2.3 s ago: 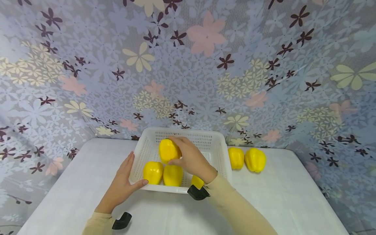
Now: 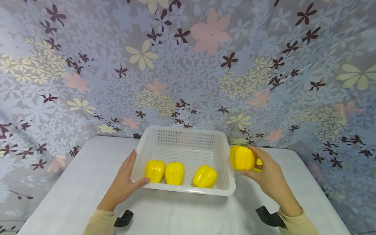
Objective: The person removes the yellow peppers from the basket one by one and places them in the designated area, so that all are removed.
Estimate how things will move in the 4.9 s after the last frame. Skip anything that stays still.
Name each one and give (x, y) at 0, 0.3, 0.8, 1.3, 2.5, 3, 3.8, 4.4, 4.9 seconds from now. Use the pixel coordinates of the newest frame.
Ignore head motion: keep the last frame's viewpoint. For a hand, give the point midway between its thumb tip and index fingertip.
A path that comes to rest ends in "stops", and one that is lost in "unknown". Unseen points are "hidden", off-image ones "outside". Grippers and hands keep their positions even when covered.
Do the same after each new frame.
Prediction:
yellow bell pepper: (243, 159) (250, 160) (261, 161) (269, 160) (278, 158) (280, 158) (279, 159) stops
right hand: (249, 158) (255, 160) (265, 161) (274, 160) (286, 158) (287, 158) (286, 159) (286, 160) (283, 159)

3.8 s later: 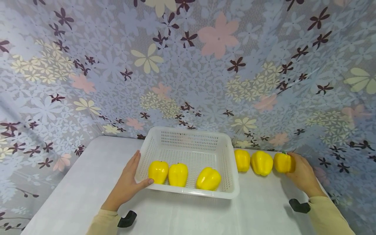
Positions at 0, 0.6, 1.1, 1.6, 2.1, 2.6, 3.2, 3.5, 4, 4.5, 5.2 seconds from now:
right hand: (291, 163) (291, 164) (288, 163) (288, 162) (291, 160) (286, 156) (269, 156) (261, 158) (243, 165) (225, 168) (213, 166)

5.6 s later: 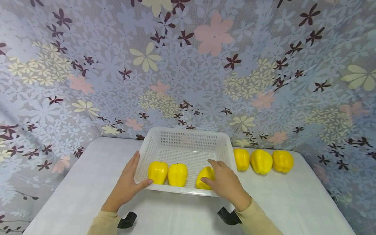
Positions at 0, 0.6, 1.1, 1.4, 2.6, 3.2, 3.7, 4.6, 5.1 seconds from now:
yellow bell pepper: (207, 179) (205, 179) (202, 178) (202, 177) (205, 173) (211, 170) (218, 168) (235, 167) (243, 169)
right hand: (210, 169) (207, 175) (204, 176) (204, 176) (208, 171) (215, 168) (222, 166) (241, 166) (249, 168)

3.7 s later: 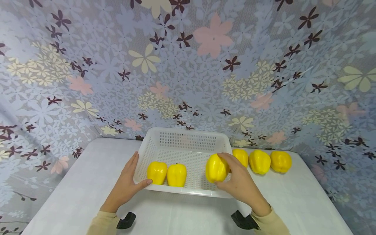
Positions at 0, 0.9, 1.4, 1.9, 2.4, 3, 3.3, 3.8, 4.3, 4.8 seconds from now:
yellow bell pepper: (217, 168) (234, 168) (242, 170) (248, 173) (249, 177) (248, 181) (247, 183) stops
right hand: (221, 167) (240, 166) (248, 169) (253, 172) (253, 175) (251, 179) (250, 181) stops

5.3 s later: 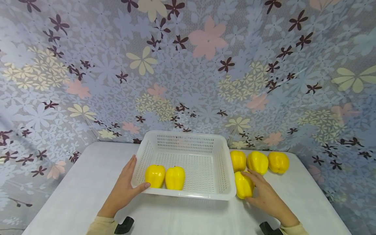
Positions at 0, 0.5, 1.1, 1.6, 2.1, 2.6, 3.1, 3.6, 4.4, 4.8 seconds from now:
right hand: (246, 184) (246, 183) (246, 179) (235, 172) (215, 172) (197, 170) (186, 171) (177, 172) (175, 175) (175, 176)

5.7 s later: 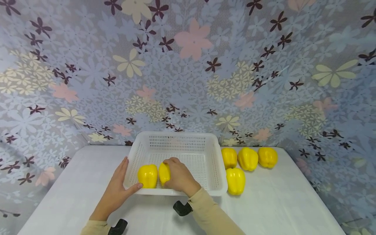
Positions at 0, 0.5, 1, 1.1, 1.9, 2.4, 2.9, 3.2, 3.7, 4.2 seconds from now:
yellow bell pepper: (165, 174) (167, 170) (175, 168) (177, 167) (197, 167) (211, 168) (225, 170) (233, 171) (244, 172) (251, 172)
right hand: (169, 173) (170, 169) (178, 167) (180, 167) (200, 167) (214, 168) (228, 171) (236, 172) (247, 171) (254, 173)

